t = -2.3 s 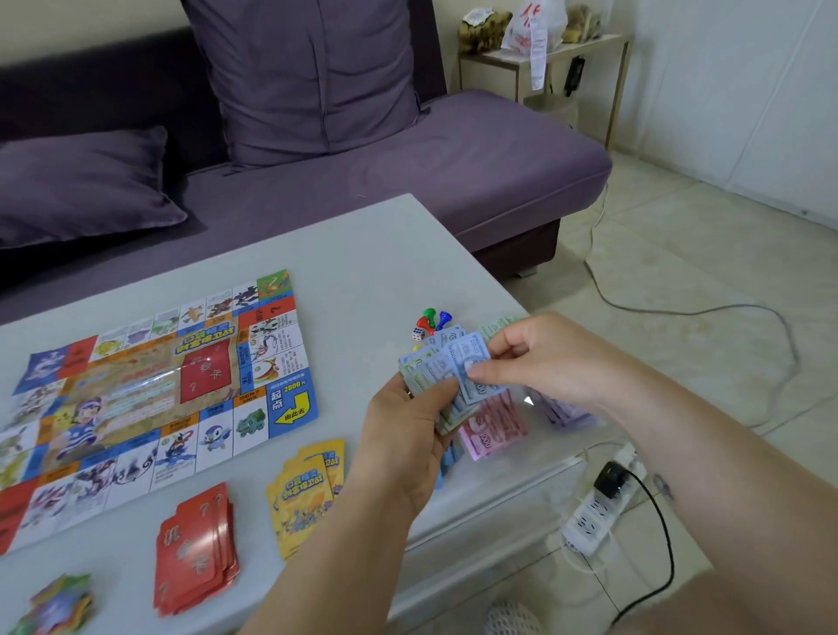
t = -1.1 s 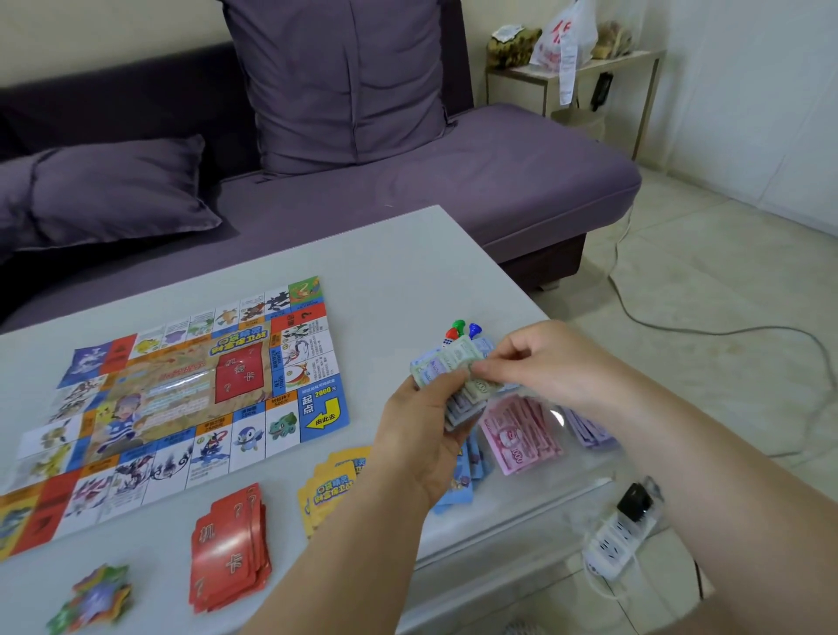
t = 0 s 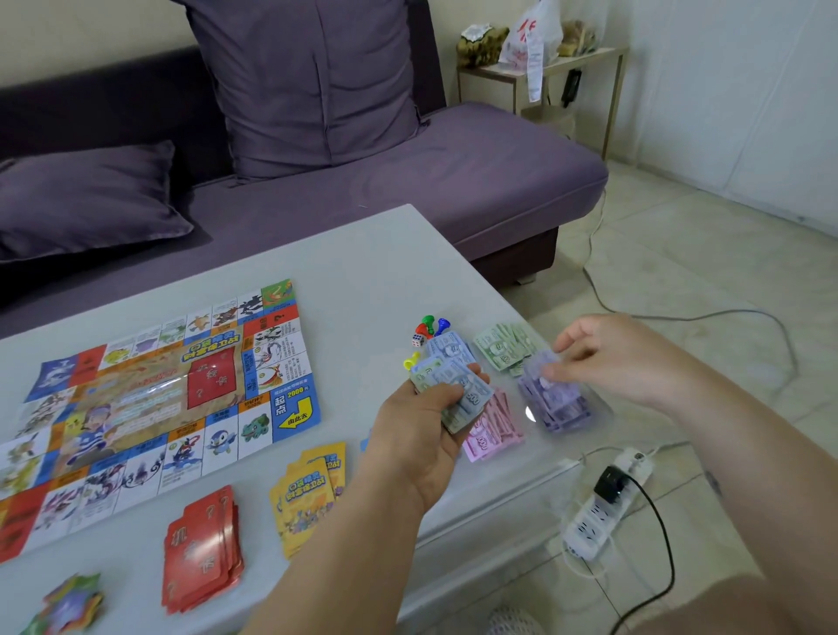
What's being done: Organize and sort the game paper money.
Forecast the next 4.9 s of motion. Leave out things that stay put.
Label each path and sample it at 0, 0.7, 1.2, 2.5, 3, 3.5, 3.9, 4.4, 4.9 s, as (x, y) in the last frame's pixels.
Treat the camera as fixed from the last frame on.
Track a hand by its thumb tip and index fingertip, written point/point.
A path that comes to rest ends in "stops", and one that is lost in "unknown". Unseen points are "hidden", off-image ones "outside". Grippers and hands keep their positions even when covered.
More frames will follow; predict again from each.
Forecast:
stack of mixed play money: (449, 390) (396, 397) (411, 390) (414, 376) (424, 375) (393, 377) (385, 377) (423, 376) (478, 388)
green play banknote: hidden (398, 396) (446, 339) hidden hidden hidden hidden hidden hidden
green play banknote: hidden hidden hidden (443, 345) (497, 356) hidden hidden hidden hidden
blue play banknote: hidden hidden hidden hidden (427, 371) (423, 356) (436, 332) hidden hidden
purple play banknote: hidden hidden hidden hidden hidden hidden (393, 380) (457, 359) (553, 400)
few green play banknotes: hidden hidden hidden hidden hidden hidden hidden (423, 377) (482, 388)
left hand: (460, 388)/(468, 363) (408, 388)/(412, 367) (420, 383)/(428, 361) (432, 360)/(438, 352) (450, 364)/(452, 349) (426, 367)/(427, 347) (390, 376)/(407, 358) (439, 373)/(451, 355) (501, 385)/(499, 364)
right hand: (534, 372)/(549, 352) (444, 322)/(462, 326) (442, 338)/(448, 340) (430, 338)/(439, 337) (438, 330)/(454, 332) (407, 354)/(417, 360) (425, 325)/(434, 313) (441, 355)/(457, 363) (512, 345)/(522, 350)

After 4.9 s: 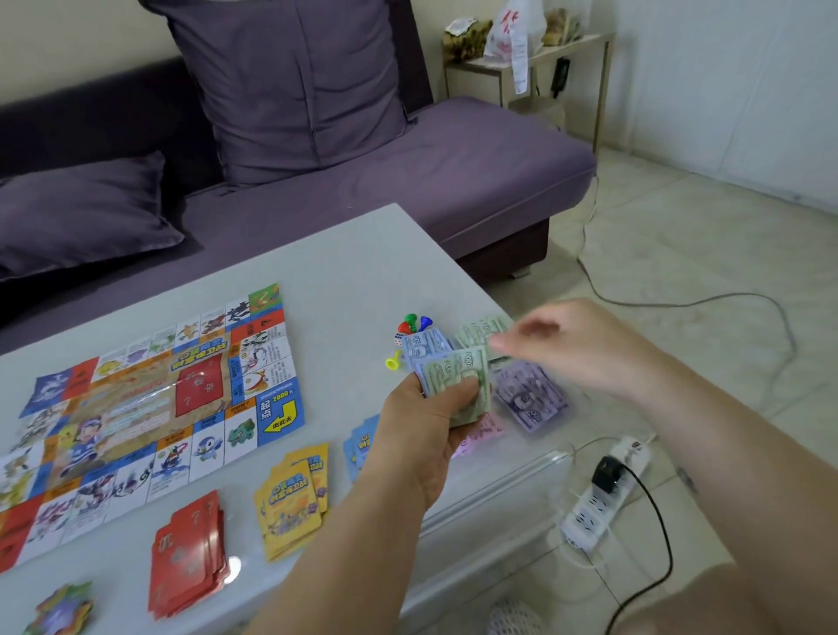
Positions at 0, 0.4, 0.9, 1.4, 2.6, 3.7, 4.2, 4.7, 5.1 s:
stack of mixed play money: (453, 384) (432, 374) (404, 359) (390, 365) (353, 372) (436, 380) (411, 368) (396, 365) (397, 361)
few green play banknotes: (457, 384) (458, 369) (449, 349) (485, 307) hidden (478, 340) hidden hidden hidden
few blue play banknotes: hidden hidden (398, 357) (391, 366) (407, 337) (420, 341) hidden hidden hidden
purple play banknote: hidden hidden hidden hidden (352, 371) (521, 393) hidden hidden hidden
few green play banknotes: hidden hidden hidden hidden hidden (436, 380) (453, 362) (441, 358) (440, 356)
left hand: (475, 380)/(474, 359) (448, 372)/(456, 347) (433, 352)/(439, 344) (403, 351)/(418, 347) (373, 351)/(376, 353) (454, 375)/(458, 359) (436, 354)/(446, 344) (425, 353)/(433, 340) (424, 355)/(432, 343)
right hand: (483, 340)/(497, 344) (444, 357)/(462, 369) (435, 335)/(442, 341) (472, 301)/(471, 300) (393, 322)/(402, 337) (471, 331)/(490, 333) (438, 354)/(448, 361) (429, 349)/(431, 354) (432, 346)/(429, 349)

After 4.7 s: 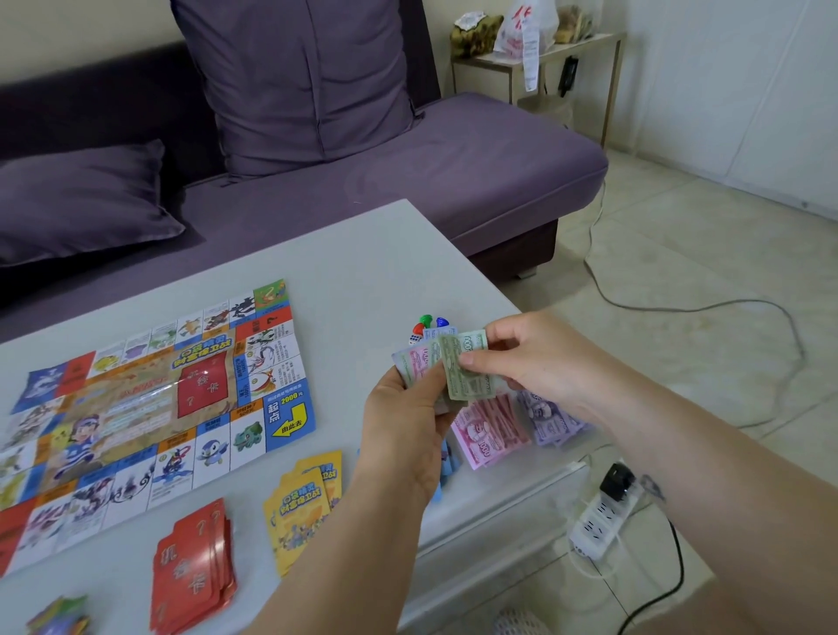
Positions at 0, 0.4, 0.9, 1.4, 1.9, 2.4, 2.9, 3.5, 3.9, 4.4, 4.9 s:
stack of mixed play money: (419, 371) (419, 366) (436, 379) (406, 404) (421, 386) (426, 358) (421, 351) (434, 361) (418, 376) (392, 373) (416, 387)
few green play banknotes: (467, 364) (466, 362) (505, 348) hidden hidden hidden hidden hidden hidden hidden hidden
pink play banknote: (422, 363) (423, 359) (445, 380) (479, 383) (477, 439) hidden hidden hidden hidden hidden hidden
few green play banknotes: hidden hidden hidden (409, 404) (442, 384) (463, 352) (470, 342) (502, 345) hidden hidden hidden
blue play banknote: hidden hidden hidden hidden hidden hidden (427, 341) (441, 353) (467, 347) (452, 368) (452, 368)
pink play banknote: hidden hidden hidden hidden hidden hidden hidden hidden (421, 377) (412, 371) (476, 437)
left hand: (449, 358)/(459, 345) (448, 360)/(458, 348) (443, 379)/(454, 359) (411, 394)/(425, 376) (432, 378)/(453, 359) (452, 348)/(465, 337) (453, 345)/(461, 330) (439, 365)/(454, 342) (419, 364)/(440, 352) (410, 359)/(418, 343) (432, 377)/(440, 364)
right hand: (454, 354)/(456, 359) (456, 351)/(453, 354) (489, 297)/(506, 273) (453, 367)/(459, 356) (436, 377)/(451, 381) (456, 345)/(451, 346) (455, 338)/(449, 333) (473, 298)/(489, 287) (455, 336)/(459, 344) (399, 349)/(420, 355) (453, 328)/(468, 327)

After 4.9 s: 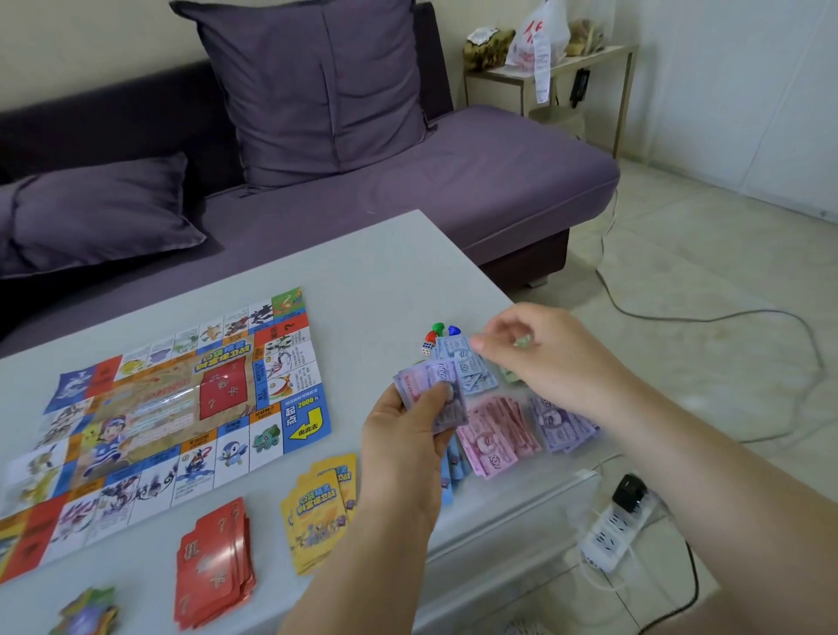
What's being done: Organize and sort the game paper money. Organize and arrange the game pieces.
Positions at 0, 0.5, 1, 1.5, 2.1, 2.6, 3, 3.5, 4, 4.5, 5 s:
stack of mixed play money: (429, 393) (456, 377) (455, 377) (424, 388) (406, 387) (427, 384) (451, 381) (406, 388) (421, 381) hidden hidden
purple play banknote: (437, 393) (558, 390) (563, 418) hidden hidden hidden hidden hidden hidden hidden hidden
pink play banknote: hidden (472, 376) (482, 375) (486, 445) hidden hidden hidden hidden hidden hidden hidden
blue play banknote: hidden hidden (454, 368) (444, 386) (453, 369) hidden hidden hidden hidden hidden hidden
purple play banknote: hidden hidden hidden (408, 384) (413, 386) (526, 372) (565, 430) hidden hidden hidden hidden
pink play banknote: hidden hidden hidden hidden hidden (434, 384) (471, 378) (487, 422) (486, 420) hidden hidden
green play banknote: hidden hidden hidden hidden hidden hidden (438, 378) (415, 386) (500, 336) hidden hidden
pink play banknote: hidden hidden hidden hidden hidden hidden hidden (387, 384) (423, 381) (467, 380) (486, 420)
left hand: (445, 383)/(452, 370) (470, 373)/(479, 356) (484, 371)/(485, 352) (441, 381)/(445, 364) (423, 376)/(428, 366) (439, 373)/(448, 360) (477, 375)/(481, 359) (416, 374)/(425, 365) (425, 365)/(440, 354) (475, 363)/(466, 351) (401, 383)/(406, 362)
right hand: (465, 337)/(479, 335) (532, 378)/(536, 353) (465, 372)/(486, 376) (457, 347)/(470, 353) (415, 328)/(435, 335) (513, 354)/(514, 340) (464, 382)/(485, 388) (472, 391)/(486, 363) (494, 337)/(499, 327) (461, 349)/(462, 348) (469, 365)/(473, 358)

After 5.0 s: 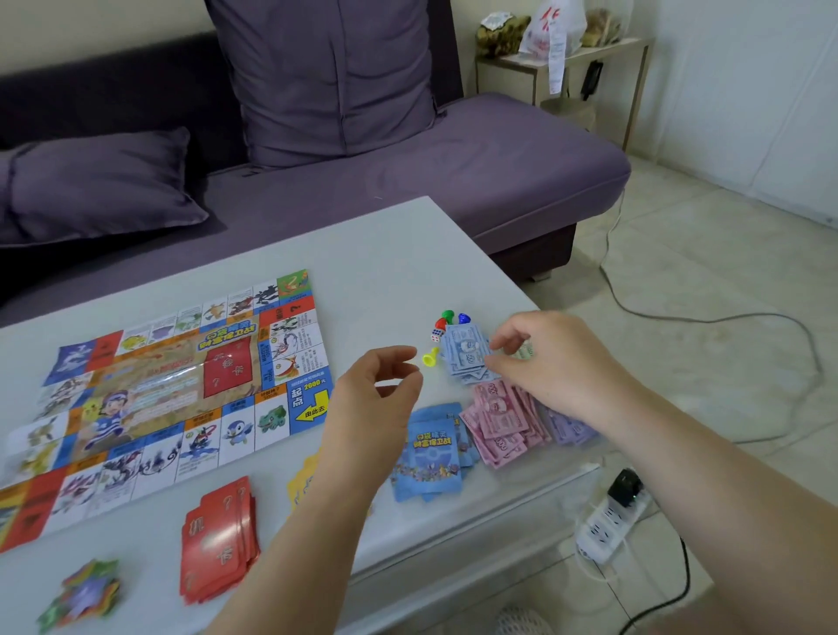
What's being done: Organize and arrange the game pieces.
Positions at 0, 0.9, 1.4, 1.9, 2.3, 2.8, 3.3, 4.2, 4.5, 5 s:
bunch of colorful star tokens: (82, 594) (82, 594) (82, 594) (91, 584) (88, 587) (95, 581) (94, 580) (63, 555) (75, 552) (81, 565)
left hand: (414, 368)/(420, 347) outside outside/(7, 574) (67, 594)/(63, 554) (65, 597)/(53, 555) (89, 602)/(82, 578) (88, 600)/(87, 585) (47, 564)/(29, 592) (53, 564)/(55, 571) (57, 571)/(70, 546)
right hand: (482, 353)/(487, 346) (155, 564)/(198, 480) (85, 601)/(97, 510) (86, 630)/(78, 570) outside/(82, 569) (78, 632)/(111, 575) (87, 631)/(95, 601) (55, 577)/(45, 554) (82, 559)/(54, 553) (80, 587)/(48, 563)

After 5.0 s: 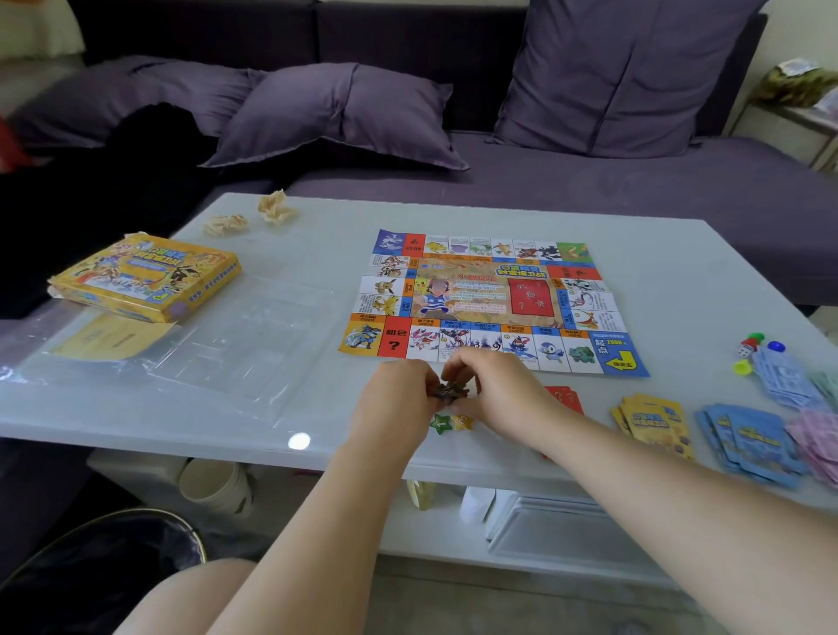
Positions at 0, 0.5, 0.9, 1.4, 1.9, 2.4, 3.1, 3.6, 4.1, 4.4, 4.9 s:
bunch of colorful star tokens: (448, 391) (448, 391) (451, 388) (418, 376) (398, 377) (395, 379) (391, 378) (409, 398) (430, 401) (432, 402) (439, 377)
yellow star token: (462, 422) (462, 422) (462, 422) (459, 424) (457, 455) hidden hidden hidden hidden hidden hidden
green star token: (441, 423) (441, 423) (441, 423) (441, 423) (441, 423) (441, 423) (443, 410) (444, 400) hidden hidden hidden
left hand: (441, 387)/(434, 375) (450, 386)/(443, 381) (446, 386)/(444, 378) (426, 372)/(415, 373) (405, 373)/(397, 373) (400, 374)/(393, 373) (398, 374)/(392, 373) (419, 396)/(410, 394) (437, 402)/(427, 396) (439, 405)/(433, 395) (434, 389)/(440, 381)
right hand: (448, 406)/(437, 379) (463, 396)/(444, 368) (465, 392)/(443, 363) (455, 429)/(457, 416) (448, 464)/(450, 432) (448, 436)/(442, 431) (443, 474)/(431, 440) (444, 398)/(445, 393) (442, 410)/(441, 402) (437, 399)/(432, 372) (436, 378)/(423, 351)

